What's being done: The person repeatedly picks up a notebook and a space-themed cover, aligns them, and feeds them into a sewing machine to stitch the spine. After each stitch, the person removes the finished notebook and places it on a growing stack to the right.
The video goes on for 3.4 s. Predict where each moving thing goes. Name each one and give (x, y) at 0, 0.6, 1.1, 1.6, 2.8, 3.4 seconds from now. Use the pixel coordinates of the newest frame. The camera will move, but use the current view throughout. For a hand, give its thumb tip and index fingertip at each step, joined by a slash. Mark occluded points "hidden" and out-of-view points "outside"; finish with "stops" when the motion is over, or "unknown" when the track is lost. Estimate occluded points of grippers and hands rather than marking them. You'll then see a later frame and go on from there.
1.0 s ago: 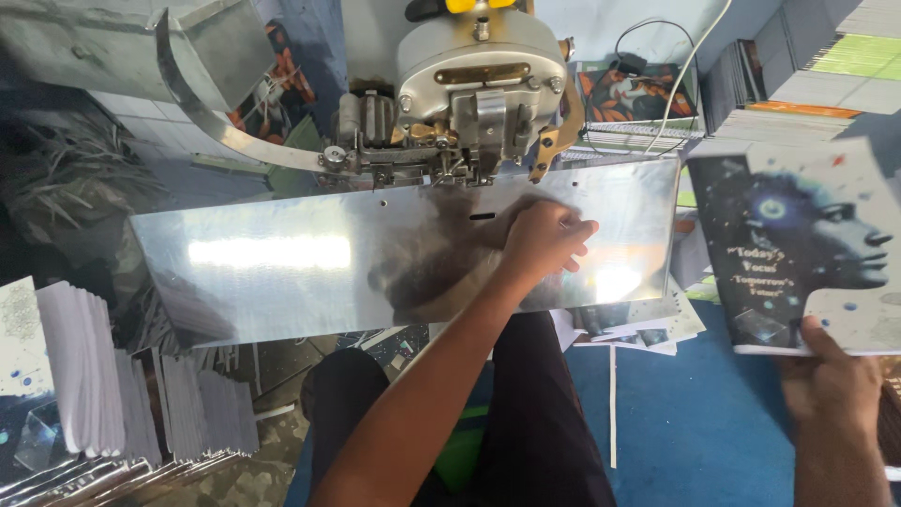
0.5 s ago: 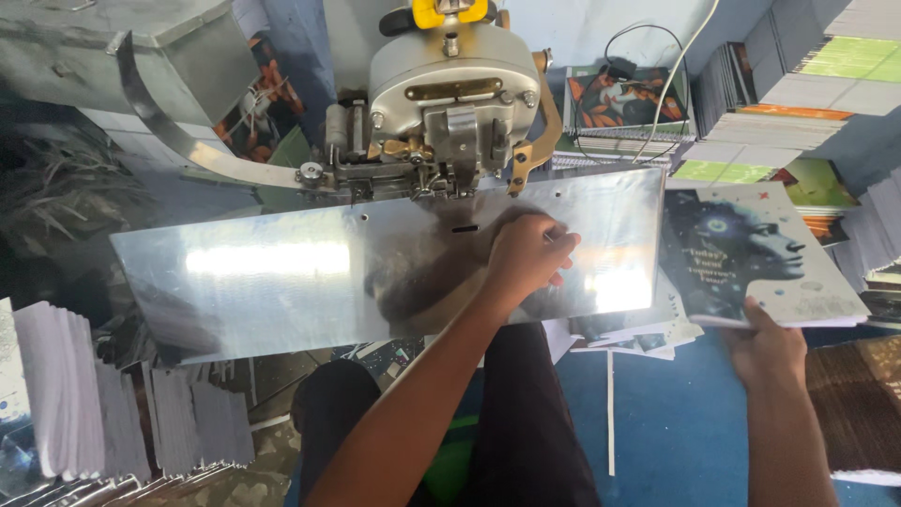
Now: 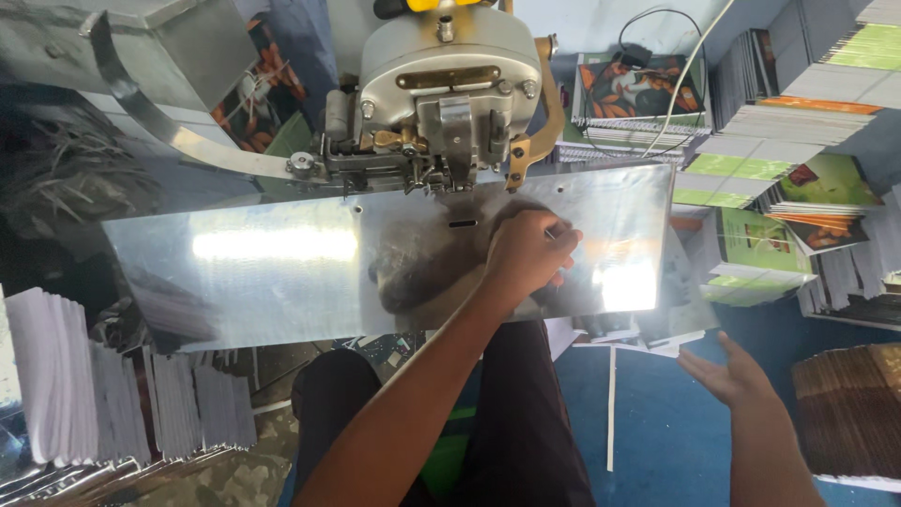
left hand: (577, 235)/(571, 249) (576, 236)/(570, 247) (509, 252)/(520, 250) (333, 287)/(340, 269) outside outside
right hand: (723, 333)/(715, 342) (767, 255)/(763, 253) (706, 195)/(706, 180) (495, 232)/(486, 222) (392, 267)/(383, 240) (372, 269)/(369, 242)

